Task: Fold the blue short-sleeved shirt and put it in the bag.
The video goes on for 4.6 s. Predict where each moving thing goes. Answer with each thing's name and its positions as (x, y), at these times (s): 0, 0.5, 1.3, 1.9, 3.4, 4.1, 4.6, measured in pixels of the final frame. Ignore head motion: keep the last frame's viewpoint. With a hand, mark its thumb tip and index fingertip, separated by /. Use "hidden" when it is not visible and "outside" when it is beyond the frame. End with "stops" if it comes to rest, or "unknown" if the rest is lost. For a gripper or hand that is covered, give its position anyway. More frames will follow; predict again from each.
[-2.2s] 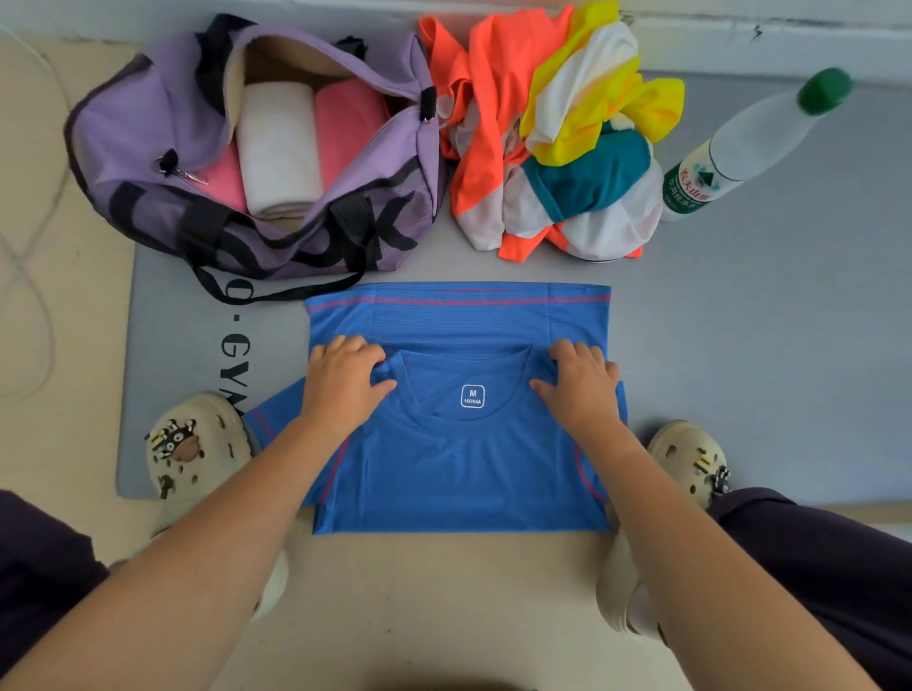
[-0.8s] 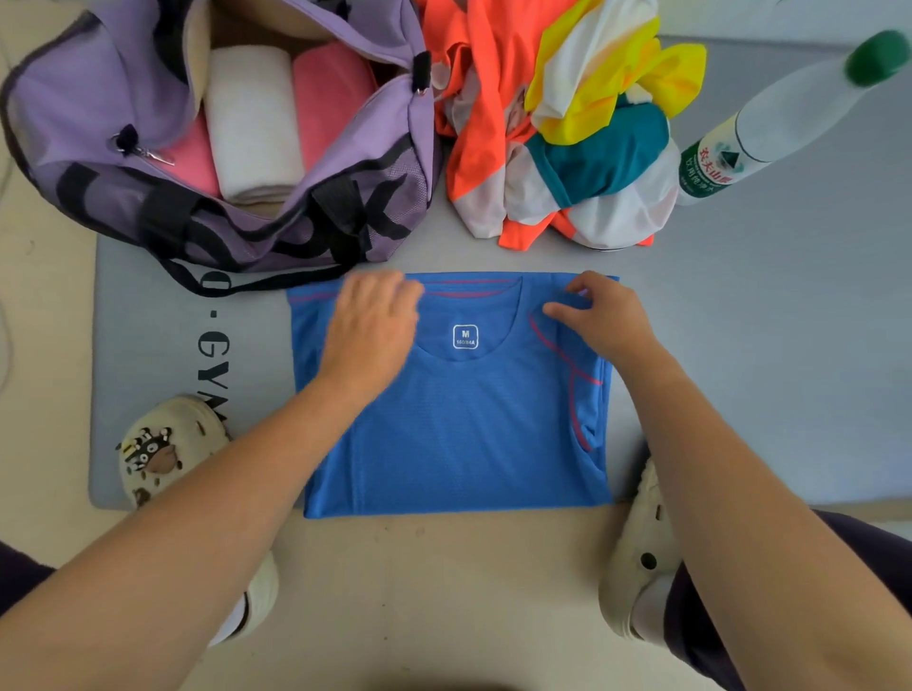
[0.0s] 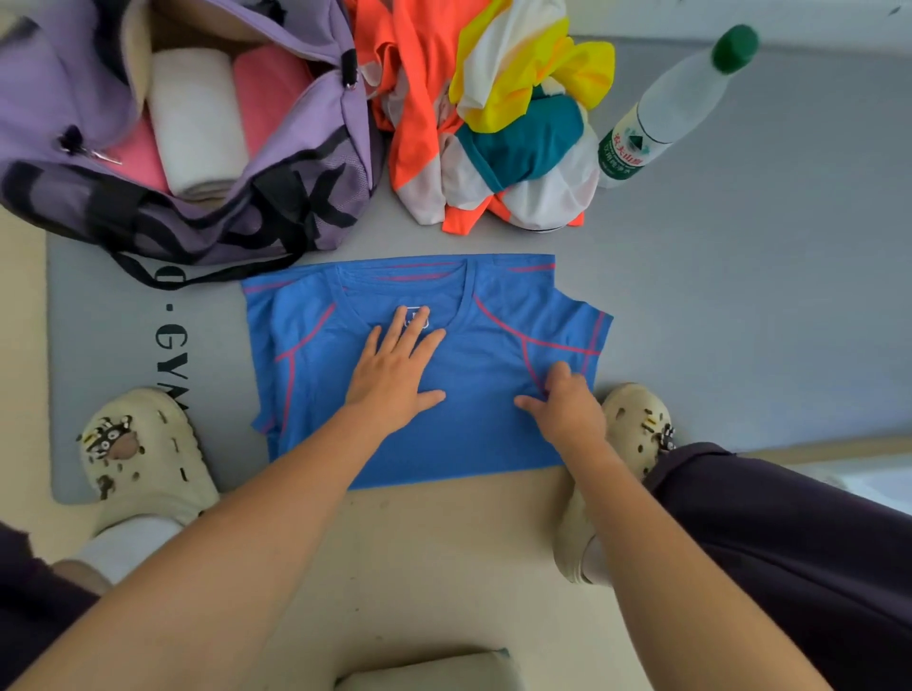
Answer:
blue short-sleeved shirt: (456, 373) (392, 374) (394, 373) (392, 373) (415, 370) (431, 369) (438, 369)
left hand: (442, 390)/(437, 326) (274, 366)/(272, 379) (280, 410)/(271, 410) (252, 385)/(236, 377) (305, 282)/(292, 263) (401, 334)/(390, 335) (440, 436)/(428, 361)
right hand: (519, 399)/(549, 388) (390, 395)/(401, 316) (390, 395)/(400, 316) (390, 396)/(400, 315) (479, 286)/(491, 264) (491, 328)/(501, 318) (539, 434)/(552, 448)

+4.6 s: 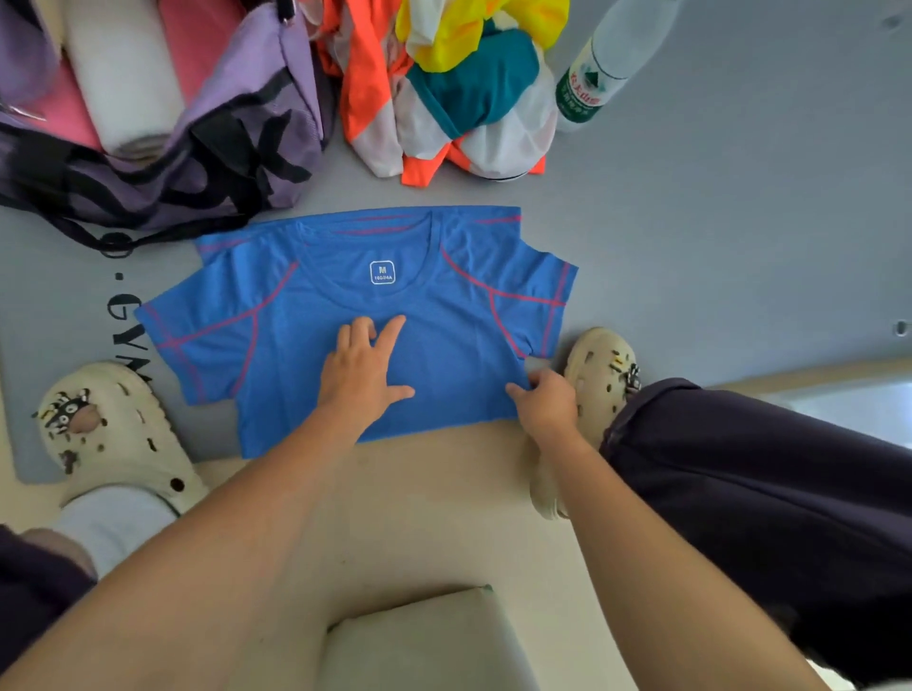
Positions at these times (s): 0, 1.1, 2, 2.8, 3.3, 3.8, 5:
blue short-sleeved shirt: (406, 325) (330, 325) (315, 327) hidden hidden hidden hidden
left hand: (413, 391)/(395, 318) (249, 434)/(248, 452) (236, 381)/(210, 359) unknown
right hand: (509, 383)/(522, 394) (355, 362)/(381, 365) (369, 337)/(387, 338) unknown

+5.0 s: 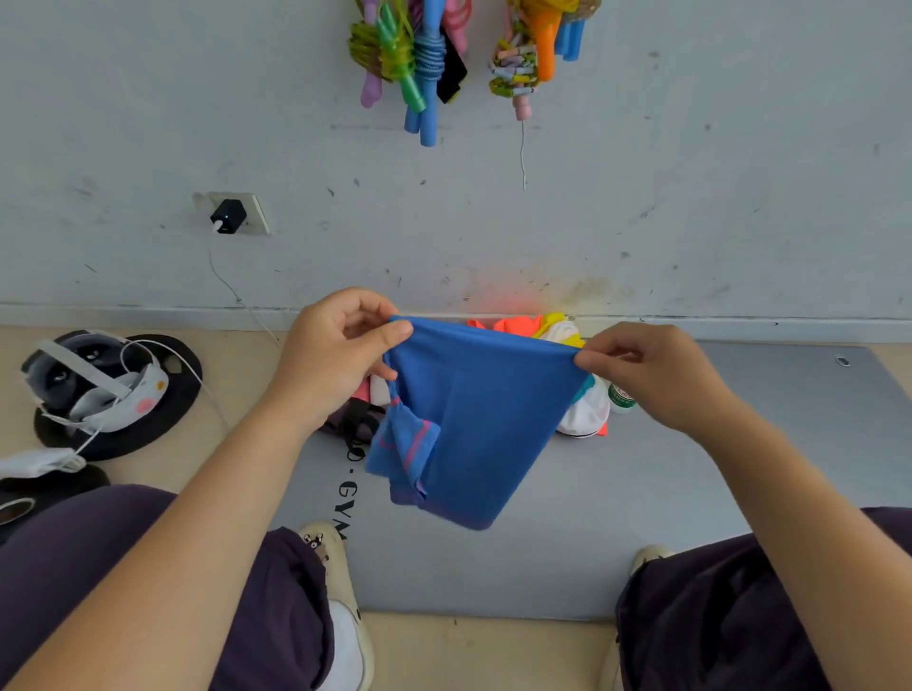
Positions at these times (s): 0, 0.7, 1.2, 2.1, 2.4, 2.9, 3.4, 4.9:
blue short-sleeved shirt: (477, 413) (510, 411) (526, 394) (507, 514) (502, 513) stops
left hand: (402, 326)/(397, 319) (405, 314)/(400, 317) (464, 387)/(465, 383) (441, 506)/(435, 522) (462, 495)/(445, 504) (432, 499)/(423, 514) (448, 512)/(439, 511) (445, 489)/(429, 488)
right hand: (578, 357)/(582, 365) (612, 286)/(607, 317) (587, 378)/(584, 387) (547, 538)/(554, 528) (501, 526)/(514, 487) (502, 525)/(515, 487) (501, 525)/(515, 487) (494, 526)/(502, 478)

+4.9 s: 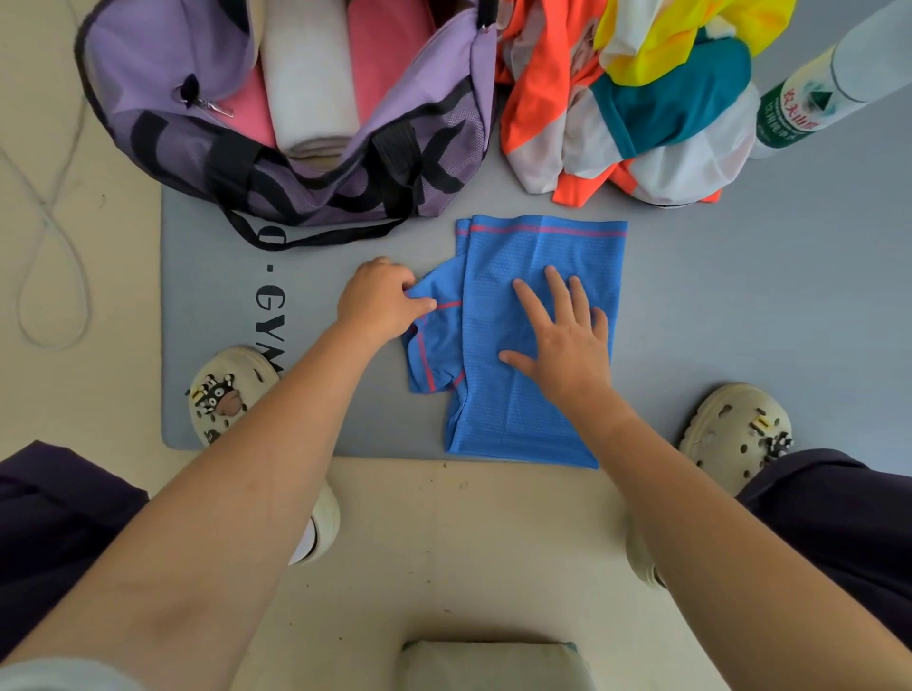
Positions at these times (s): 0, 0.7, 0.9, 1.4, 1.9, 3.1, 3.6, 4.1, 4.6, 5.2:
blue short-sleeved shirt: (513, 339) (496, 345) (507, 340) (512, 337) (495, 338) (512, 340) (514, 338) (517, 345) (529, 328) (518, 280)
left hand: (429, 298)/(401, 301) (396, 319)/(382, 322) (440, 282)/(424, 269) (473, 271)/(465, 220) (406, 339)/(369, 297) (451, 320)/(461, 306) (459, 386)/(434, 405) (465, 447)/(448, 447) (459, 364)/(458, 345) (462, 222)/(465, 232)
right hand: (505, 354)/(524, 283) (487, 329)/(501, 258) (577, 256)/(615, 236) (595, 258)/(611, 261) (492, 350)/(512, 290) (491, 325)/(505, 345) (571, 373)/(601, 368) (580, 448)/(596, 465) (611, 378)/(613, 367) (599, 240)/(602, 246)

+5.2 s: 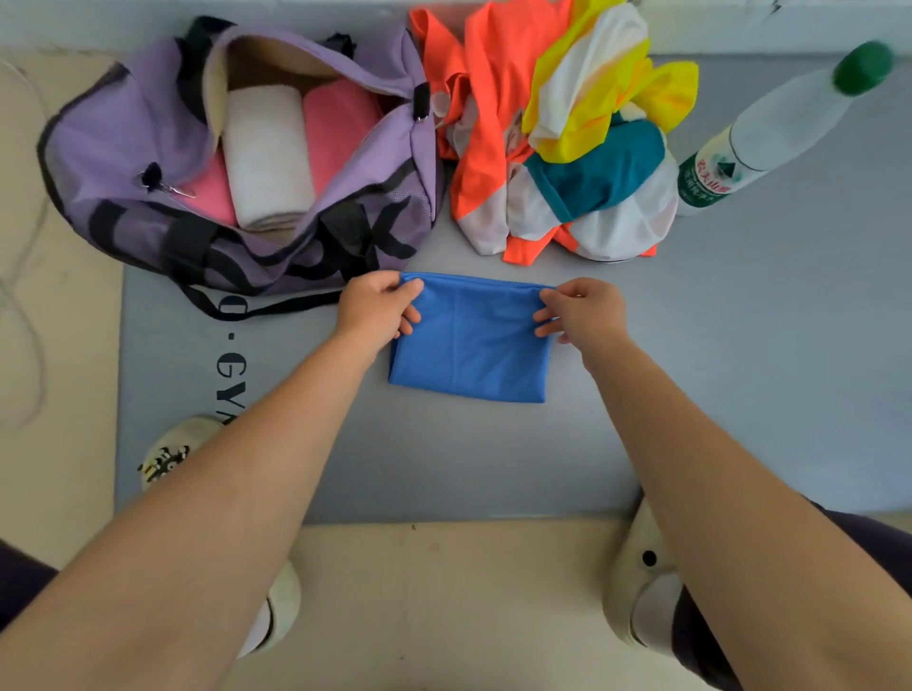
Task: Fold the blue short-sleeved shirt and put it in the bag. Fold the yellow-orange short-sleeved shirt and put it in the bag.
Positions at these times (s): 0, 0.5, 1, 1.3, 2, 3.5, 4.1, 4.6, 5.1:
blue short-sleeved shirt: (472, 338) (478, 331) (477, 363) (447, 347) (252, 147) (233, 153) stops
left hand: (417, 284)/(420, 293) (433, 326)/(396, 323) (434, 358)/(419, 363) (396, 333)/(398, 320) (219, 153)/(215, 147) (544, 87)/(555, 122) unknown
right hand: (547, 296)/(550, 301) (522, 337)/(552, 342) (527, 374)/(543, 378) (516, 347)/(493, 334) (312, 122)/(329, 128) (606, 103)/(606, 117) unknown

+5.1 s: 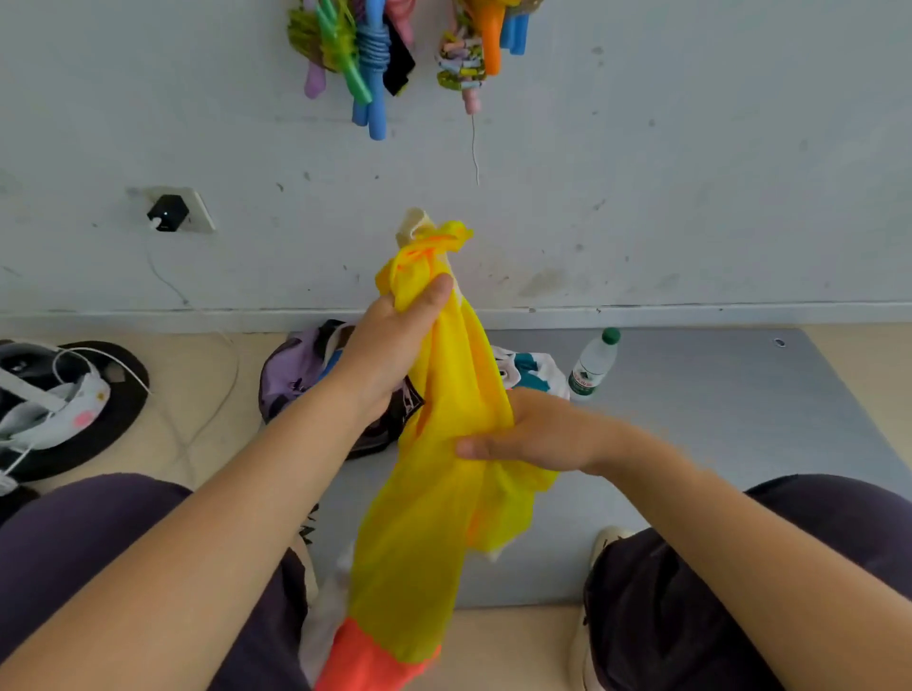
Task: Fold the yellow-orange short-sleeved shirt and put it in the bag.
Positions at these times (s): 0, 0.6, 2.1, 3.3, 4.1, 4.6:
yellow-orange short-sleeved shirt: (435, 463) (535, 405) (515, 484) (521, 453) (493, 444) (508, 437)
left hand: (463, 272)/(456, 287) (539, 395)/(534, 387) (540, 406)/(528, 344) (467, 394)/(441, 413) (470, 328)/(455, 359) (455, 321)/(458, 347)
right hand: (453, 439)/(441, 416) (564, 297)/(528, 312) (514, 365)/(492, 380) (569, 309)/(595, 342) (564, 321)/(566, 349) (564, 325)/(571, 361)

